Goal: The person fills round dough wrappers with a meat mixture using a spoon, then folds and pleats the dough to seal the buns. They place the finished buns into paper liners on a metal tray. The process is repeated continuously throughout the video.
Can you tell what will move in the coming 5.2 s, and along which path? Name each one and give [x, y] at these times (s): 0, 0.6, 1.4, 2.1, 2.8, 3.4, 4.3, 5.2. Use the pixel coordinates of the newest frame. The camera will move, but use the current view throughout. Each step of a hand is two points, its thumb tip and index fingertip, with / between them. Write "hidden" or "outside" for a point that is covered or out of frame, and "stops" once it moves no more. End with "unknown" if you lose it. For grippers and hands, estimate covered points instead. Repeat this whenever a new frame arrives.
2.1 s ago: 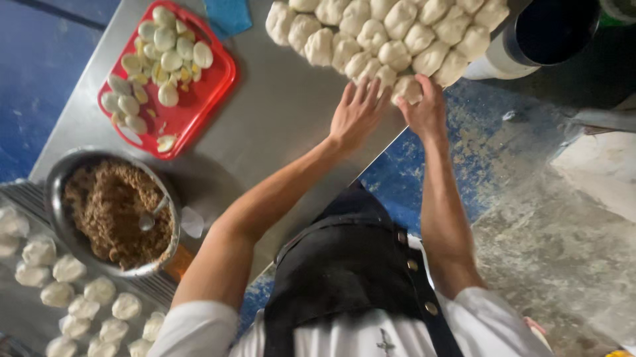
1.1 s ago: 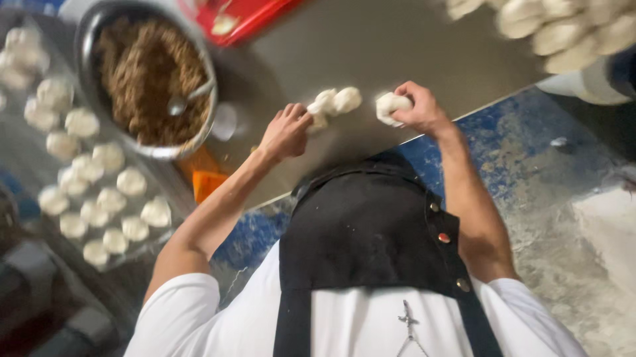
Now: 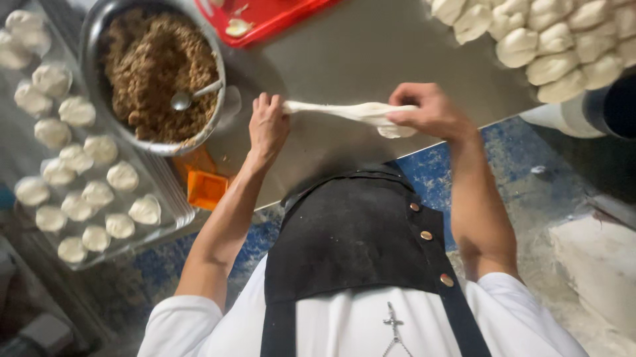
dough piece: [290, 107] [331, 126] stops
dough piece: [370, 113] [371, 78] stops
dough bun: [473, 24] [466, 27] [342, 131] [289, 129] [278, 164] [258, 143] [237, 98] [252, 95]
metal spoon: [193, 95] [193, 95] [193, 95] [193, 95] [195, 86] [182, 131] [157, 121] [153, 131]
left hand: [281, 116]/[278, 106] [308, 148]/[294, 110] [259, 88]/[309, 76] [57, 182]/[78, 135] [140, 199]/[143, 187] [134, 165]/[141, 157] [101, 134]/[107, 119] [108, 142]/[119, 128]
right hand: [391, 118]/[393, 112] [453, 40]/[476, 11] [289, 142]/[298, 127] [99, 200]/[82, 170] [180, 91]/[182, 83] [159, 143]/[158, 139] [151, 145]/[124, 132] [153, 163]/[124, 149]

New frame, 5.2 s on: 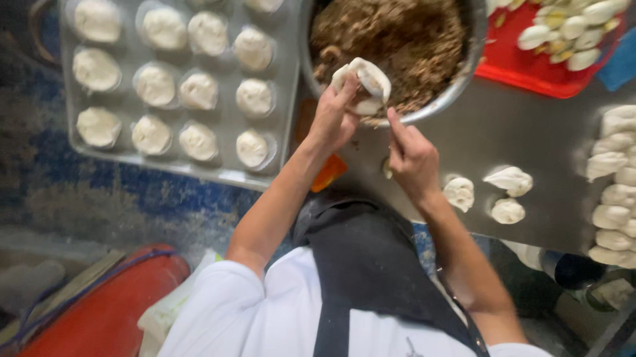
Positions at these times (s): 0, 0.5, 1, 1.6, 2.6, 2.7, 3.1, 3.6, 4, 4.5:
dough bun: [362, 85] [363, 89] [353, 131] [399, 155] [424, 148] [424, 161] [441, 173] [433, 176] [431, 148] [437, 158]
metal spoon: [378, 94] [386, 93] [405, 61] stops
boiled egg slice: [387, 169] [387, 169] [387, 169] [385, 148] [405, 148] [404, 157] [411, 154] [421, 152] [428, 150] hidden
left hand: [354, 78]/[363, 71] [369, 87]/[364, 65] [354, 127]/[361, 113] [403, 154]/[407, 141] [431, 162]/[435, 129] [432, 168]/[442, 140] [447, 183]/[470, 159] [443, 196]/[449, 167] [422, 150]/[437, 132] [428, 162]/[456, 137]
right hand: [398, 138]/[393, 109] [412, 138]/[412, 113] [421, 154]/[423, 152] [418, 170]/[420, 159] [448, 172]/[464, 160] [448, 179]/[464, 160] [457, 185]/[475, 170] [441, 185]/[450, 176] [443, 173]/[459, 164] [435, 174]/[453, 159]

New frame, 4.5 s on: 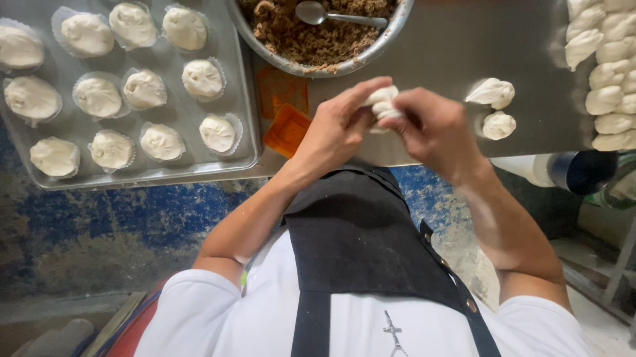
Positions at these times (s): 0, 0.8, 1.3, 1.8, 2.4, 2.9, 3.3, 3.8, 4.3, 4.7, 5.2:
dough bun: [384, 107] [366, 103] [379, 118] [374, 127] [423, 139] [497, 110] [441, 72] [414, 35] stops
dough bun: [582, 48] [582, 48] [582, 48] [582, 48] [582, 48] [582, 48] [582, 48] [591, 72] [518, 88] outside [433, 76]
white paper liner: hidden hidden hidden hidden hidden [434, 77] [432, 76] [412, 36] stops
left hand: [372, 113]/[389, 77] [379, 131]/[372, 76] [367, 95]/[405, 92] [371, 103]/[389, 103] [409, 115]/[412, 95] [401, 80]/[407, 89] [393, 76]/[395, 84] [396, 69]/[395, 67] [442, 44]/[452, 53] outside [424, 14]/outside
right hand: [380, 122]/[393, 101] [382, 124]/[389, 100] [392, 128]/[397, 113] [384, 136]/[392, 119] [409, 154]/[426, 115] [473, 122]/[497, 99] [431, 87]/[433, 59] [579, 69]/[609, 63] [520, 97]/[508, 91] [429, 37]/outside [427, 81]/[432, 63]

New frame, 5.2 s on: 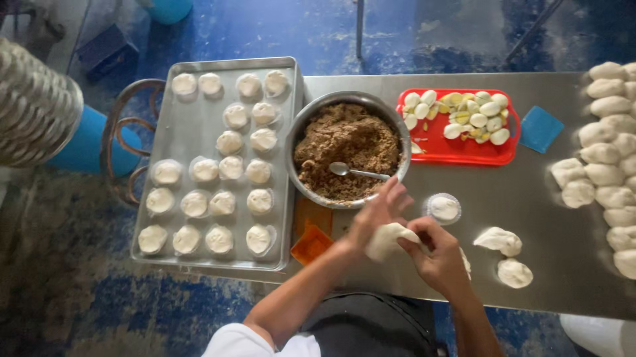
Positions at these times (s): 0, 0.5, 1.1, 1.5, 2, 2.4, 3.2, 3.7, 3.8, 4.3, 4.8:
dough bun: [391, 241] hidden hidden hidden hidden [301, 250] [280, 234] [266, 209] [265, 206] [287, 172] [252, 192]
metal spoon: [355, 172] [355, 172] [355, 172] [355, 172] [355, 172] [355, 172] [254, 169] [261, 181] [263, 182] [268, 165] [292, 182]
stack of white paper liners: hidden hidden hidden outside [521, 193] [463, 184] stops
left hand: [387, 200]/[403, 182] [366, 302]/[372, 299] [607, 309]/[594, 295] outside outside [298, 262]/[302, 250] [298, 244]/[303, 230] [285, 216]/[287, 208] [285, 215]/[287, 206] [288, 175]/[300, 168] [260, 193]/[267, 187]
right hand: [402, 242]/[405, 229] [545, 251]/[541, 239] outside outside [554, 212]/[544, 210] [482, 179]/[487, 183] [320, 175]/[323, 172] [319, 200]/[322, 204] [319, 200]/[319, 203] [327, 191]/[319, 177] [333, 197]/[326, 192]

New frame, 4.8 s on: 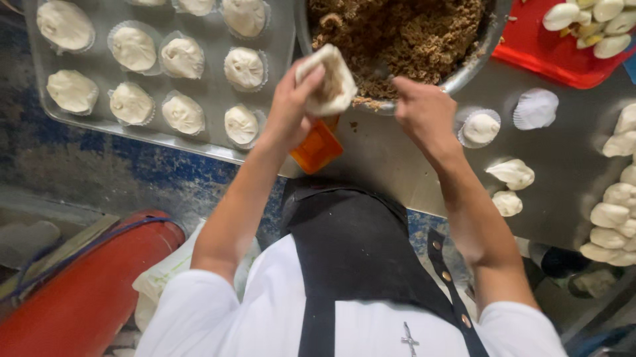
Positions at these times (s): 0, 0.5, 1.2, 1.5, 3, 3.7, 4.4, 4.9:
dough bun: [327, 80] [367, 92] [338, 109] [369, 87] [422, 125] [382, 140] [402, 143] [418, 166]
metal spoon: [386, 76] [386, 97] [385, 87] [388, 99] [412, 53] stops
boiled egg slice: hidden hidden hidden hidden [563, 52] [493, 100] [411, 155] [435, 193]
left hand: [319, 70]/[324, 57] [352, 83]/[363, 74] [330, 100]/[338, 91] [357, 77]/[366, 65] [425, 110]/[429, 102] [391, 135]/[391, 132] [400, 143]/[406, 127] [414, 167]/[426, 145]
right hand: [406, 96]/[398, 84] [414, 126]/[403, 107] [414, 107]/[402, 97] [406, 136]/[401, 112] [534, 62]/[541, 49] [414, 145]/[423, 130] [421, 171]/[431, 159] [432, 178]/[443, 160]

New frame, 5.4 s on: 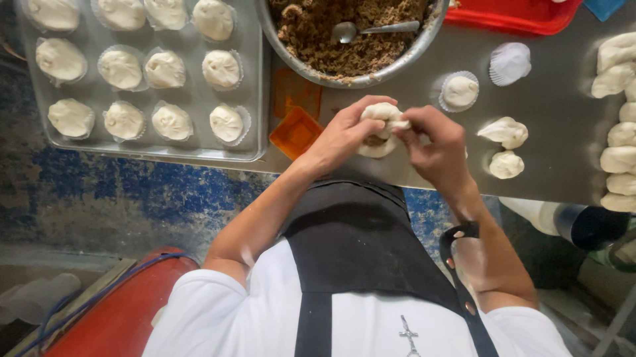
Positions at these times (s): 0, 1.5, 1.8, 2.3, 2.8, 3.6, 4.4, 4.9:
dough bun: [381, 128] [374, 104] [380, 105] [365, 123] [373, 125] [376, 109] [378, 98] [370, 106]
left hand: [375, 126]/[392, 108] [363, 107]/[369, 81] [365, 123]/[375, 86] [368, 171]/[359, 91] [354, 119]/[391, 94] [359, 93]/[389, 77] [332, 83]/[382, 68] [334, 81]/[367, 85]
right hand: [394, 132]/[401, 118] [383, 119]/[395, 93] [385, 116]/[397, 97] [387, 126]/[399, 110] [384, 134]/[387, 120] [390, 114]/[399, 102] [381, 113]/[383, 102] [435, 56]/[475, 5]

